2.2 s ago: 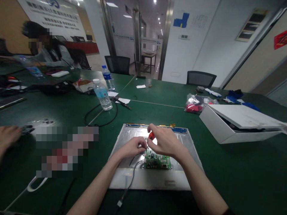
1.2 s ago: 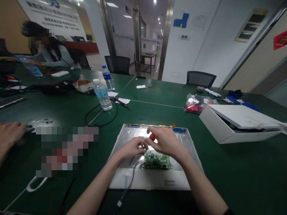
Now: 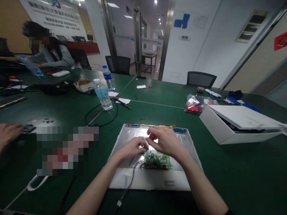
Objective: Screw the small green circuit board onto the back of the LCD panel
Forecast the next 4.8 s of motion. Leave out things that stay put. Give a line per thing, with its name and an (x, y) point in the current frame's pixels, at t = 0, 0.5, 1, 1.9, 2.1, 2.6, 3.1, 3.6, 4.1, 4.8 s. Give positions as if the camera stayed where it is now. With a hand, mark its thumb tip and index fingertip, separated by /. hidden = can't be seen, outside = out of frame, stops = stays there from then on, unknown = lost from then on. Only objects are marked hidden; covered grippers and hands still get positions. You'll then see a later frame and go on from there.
right hand: (147, 139)/(148, 137) (147, 140)/(148, 135) (149, 139)/(149, 135) (152, 142)/(148, 135) (153, 142)/(147, 134) (150, 141)/(147, 133) (149, 139)/(149, 135) (149, 140)/(149, 136) (149, 139)/(149, 134) (150, 136)/(152, 132)

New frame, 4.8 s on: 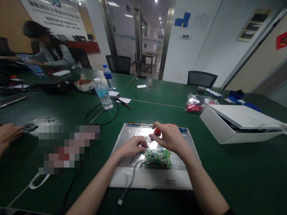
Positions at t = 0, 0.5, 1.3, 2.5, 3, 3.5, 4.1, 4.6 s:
red-handled screwdriver: (157, 133) (162, 129) (164, 133) (163, 143) (162, 146) (157, 152) (155, 154) (154, 155)
left hand: (145, 150)/(147, 149) (146, 140)/(149, 139) (144, 157)/(146, 159) (143, 167)/(147, 168) stops
right hand: (151, 135)/(153, 131) (156, 131)/(159, 128) (157, 139)/(159, 131) (157, 150)/(158, 143) (156, 153)/(156, 146) (152, 159)/(152, 151) (150, 160)/(150, 152) (148, 161)/(149, 154)

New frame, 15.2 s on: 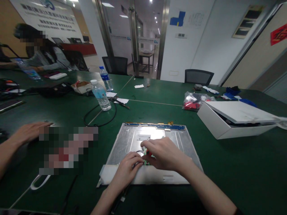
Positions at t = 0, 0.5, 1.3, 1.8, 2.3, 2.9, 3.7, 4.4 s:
left hand: (142, 162)/(144, 165) (142, 162)/(144, 165) (142, 162)/(145, 165) (141, 163)/(145, 164) (140, 151)/(141, 153) (144, 164)/(142, 165) (145, 163)/(144, 166) (142, 162)/(141, 167)
right hand: (145, 157)/(143, 149) (145, 158)/(145, 151) (146, 158)/(144, 152) (146, 158)/(146, 153) (145, 160)/(141, 151) (144, 158)/(148, 150) (147, 159)/(147, 153) (143, 156)/(150, 150)

